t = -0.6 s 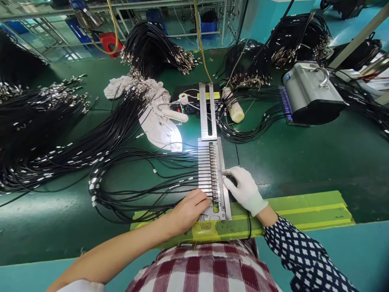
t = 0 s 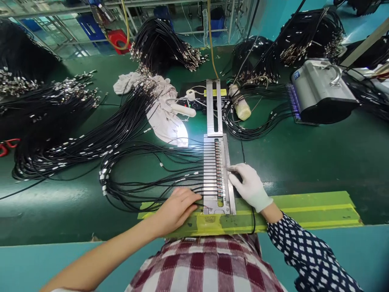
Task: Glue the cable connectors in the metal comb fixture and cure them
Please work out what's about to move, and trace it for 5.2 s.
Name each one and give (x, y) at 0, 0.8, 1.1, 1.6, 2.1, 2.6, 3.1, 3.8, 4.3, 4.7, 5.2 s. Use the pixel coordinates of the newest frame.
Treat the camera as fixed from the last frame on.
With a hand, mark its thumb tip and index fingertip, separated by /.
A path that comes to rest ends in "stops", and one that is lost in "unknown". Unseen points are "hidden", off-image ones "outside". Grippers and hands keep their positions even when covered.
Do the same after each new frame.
tape-wrapped yellowish holder bottle: (240, 103) (240, 103) (240, 103) (240, 103) (246, 105) (247, 100) (248, 109) (221, 136) (222, 140) (228, 132) (275, 188)
white glue syringe with green cap: hidden hidden hidden hidden hidden hidden hidden (270, 108) (347, 85) (313, 32) (346, 156)
looped bundle of black cables: (255, 128) (255, 128) (255, 128) (255, 128) (255, 128) (299, 121) (303, 119) (303, 115) (294, 115) (280, 116) (280, 116)
left hand: (195, 204)/(201, 200) (203, 200)/(209, 200) (202, 203)/(211, 201) (198, 205)/(210, 201) (205, 182)/(212, 182) (249, 121)/(246, 112) (245, 115)/(240, 99) (209, 133)/(223, 128) (186, 145)/(236, 118) (211, 156)/(218, 116) (250, 202)/(269, 168)
right hand: (231, 174)/(228, 171) (231, 174)/(228, 171) (231, 174)/(228, 171) (234, 166)/(230, 162) (247, 119)/(248, 111) (317, 124)/(311, 130) (315, 125)/(309, 130) (318, 122)/(313, 119) unknown

